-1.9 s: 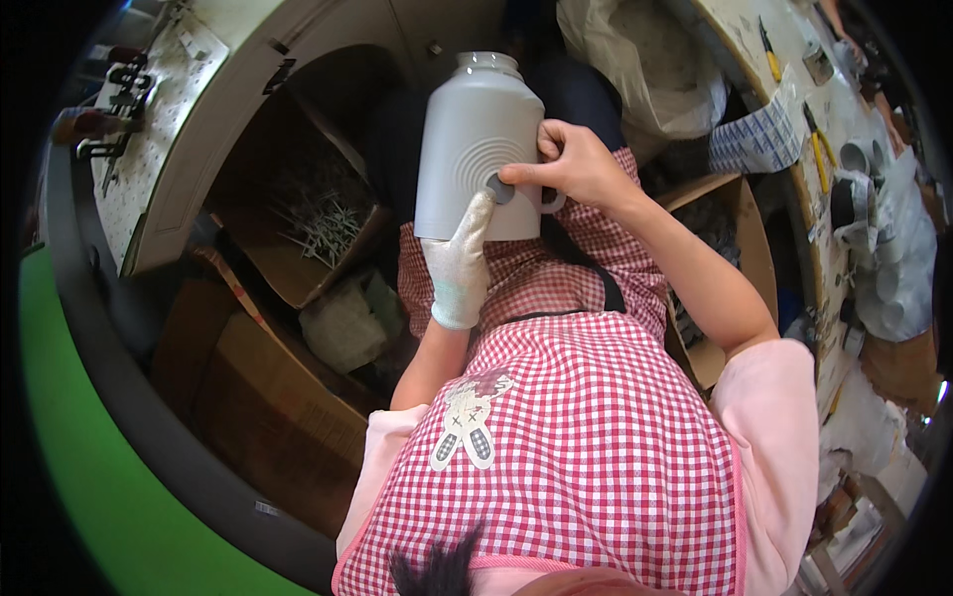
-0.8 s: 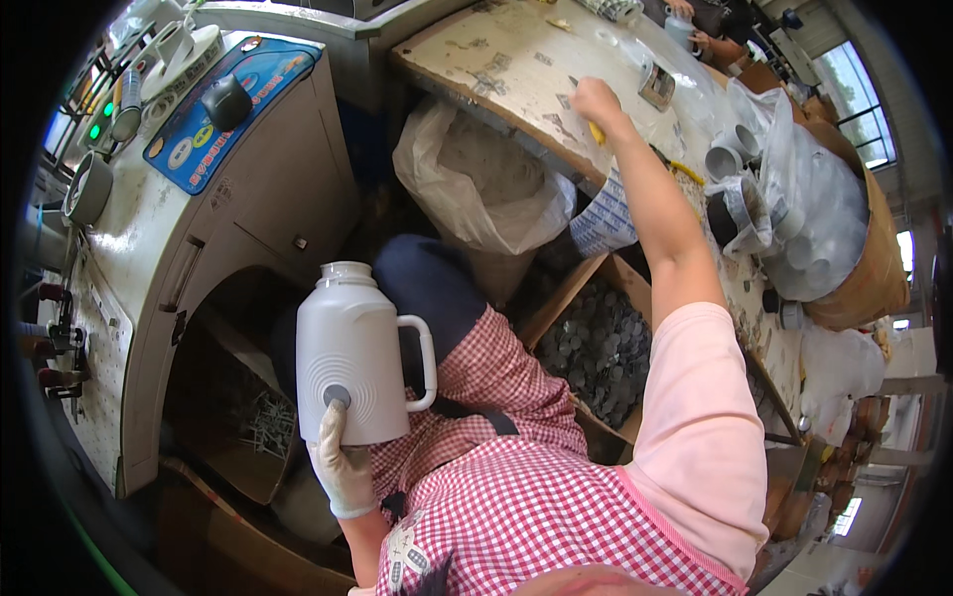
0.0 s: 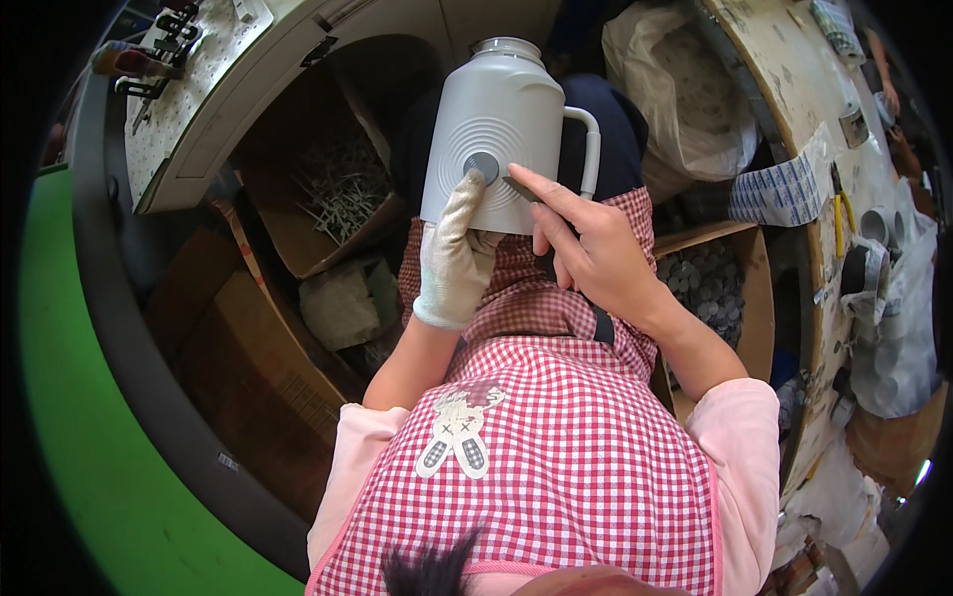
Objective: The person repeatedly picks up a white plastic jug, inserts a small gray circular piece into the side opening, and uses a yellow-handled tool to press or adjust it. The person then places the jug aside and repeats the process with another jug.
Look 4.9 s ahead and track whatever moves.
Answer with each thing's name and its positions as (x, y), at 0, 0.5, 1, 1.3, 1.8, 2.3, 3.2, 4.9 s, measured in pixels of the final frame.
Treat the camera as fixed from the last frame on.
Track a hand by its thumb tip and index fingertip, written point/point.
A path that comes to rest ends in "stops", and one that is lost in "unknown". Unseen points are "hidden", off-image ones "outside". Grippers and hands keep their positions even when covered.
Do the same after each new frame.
white plastic jug: (496, 142) (495, 142) (487, 154) (486, 169) (490, 159) (502, 170) (419, 92) hidden
small gray disc: (481, 167) (485, 172) (476, 154) (499, 163) (511, 156) (478, 194) (456, 157) hidden
yellow-handled knife: (524, 191) hidden hidden hidden hidden (665, 179) hidden (797, 104)
left hand: (464, 195)/(480, 170) (472, 192)/(485, 169) (486, 159)/(481, 142) (487, 194)/(492, 169) (511, 187)/(511, 168) (458, 205)/(471, 187) (363, 176)/(331, 139) (132, 165)/(132, 154)
right hand: (541, 218)/(513, 170) (535, 216)/(499, 161) (594, 189)/(569, 156) (545, 199)/(513, 163) (573, 211)/(525, 164) (673, 65)/(646, 60) (757, 38)/(773, 21) (578, 100)/(577, 82)

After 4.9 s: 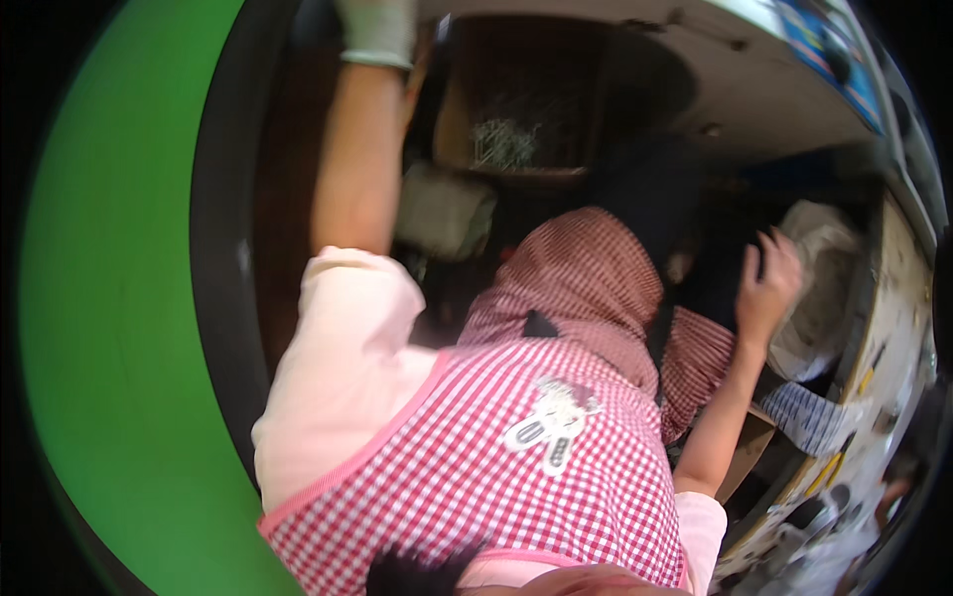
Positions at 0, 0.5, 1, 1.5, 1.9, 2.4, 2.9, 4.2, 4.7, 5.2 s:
yellow-handled knife: (868, 372) (868, 372) (868, 372) (868, 372) (864, 354) (752, 288) hidden (886, 323) (873, 371) (873, 371)
white plastic jug: hidden (372, 337) (386, 214) (710, 328) (678, 322) (626, 288) (650, 318) (533, 88) (602, 186) (661, 193)
thin plastic sprue: hidden hidden (365, 182) (717, 203) (689, 194) (597, 286) (642, 336) hidden hidden hidden
left hand: outside (375, 276)/(345, 262) (370, 217)/(355, 196) (695, 261)/(718, 229) (701, 253)/(693, 234) (582, 341)/(618, 296) (631, 345)/(649, 322) (517, 117)/(481, 36) (546, 114)/(531, 97) (680, 167)/(585, 35)
right hand: (757, 249)/(766, 236) (788, 258)/(792, 253) (756, 238)/(759, 229) (735, 361)/(722, 338) (861, 355)/(867, 359) (764, 343)/(753, 319) (679, 315)/(690, 311) (872, 327)/(882, 326) (822, 308)/(824, 309) (797, 311)/(793, 311)

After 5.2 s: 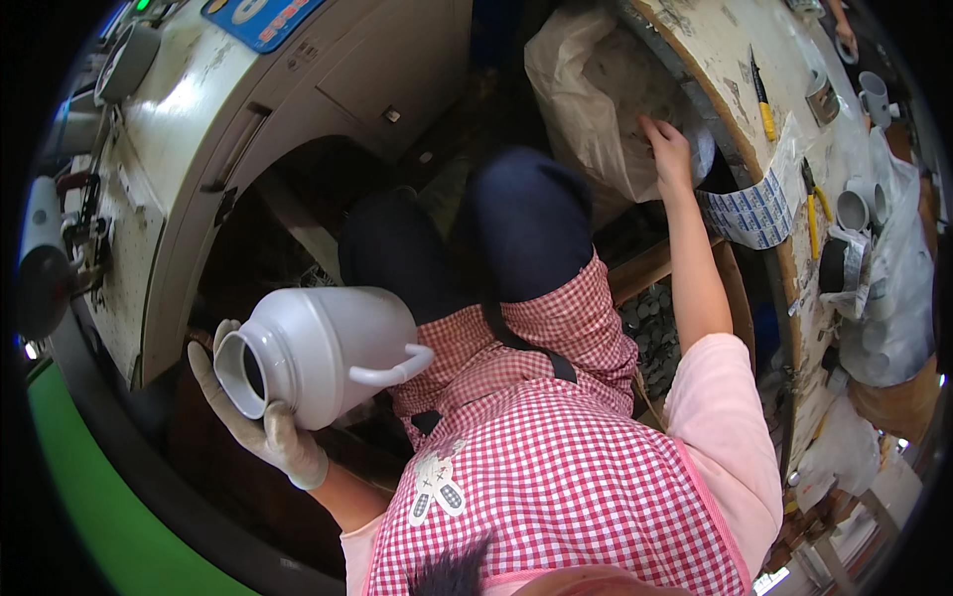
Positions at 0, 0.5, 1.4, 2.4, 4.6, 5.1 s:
white plastic jug: (42, 256) (42, 256) (42, 256) (42, 256) outside hidden
white plastic jug: (325, 355) (371, 393) (399, 384) (446, 294) hidden hidden
left hand: (276, 405)/(197, 342) (422, 394)/(285, 380) (465, 402)/(381, 378) (403, 361)/(430, 285) unknown
right hand: (639, 121)/(638, 121) (630, 188)/(626, 175) (451, 399)/(427, 389) (494, 131)/(442, 73) unknown

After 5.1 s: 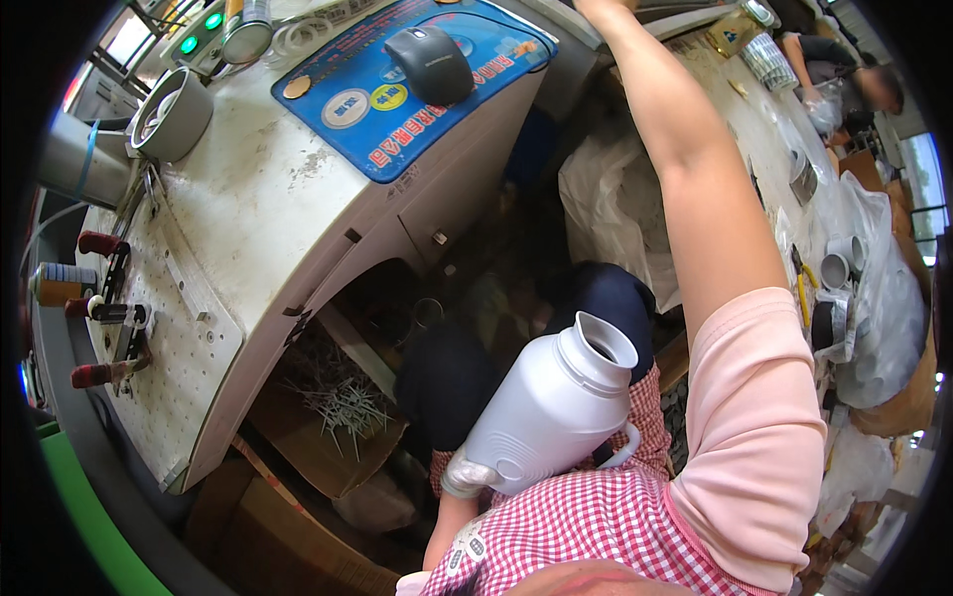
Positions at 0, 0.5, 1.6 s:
right hand: outside (696, 285)/(685, 297) (597, 453)/(587, 441)

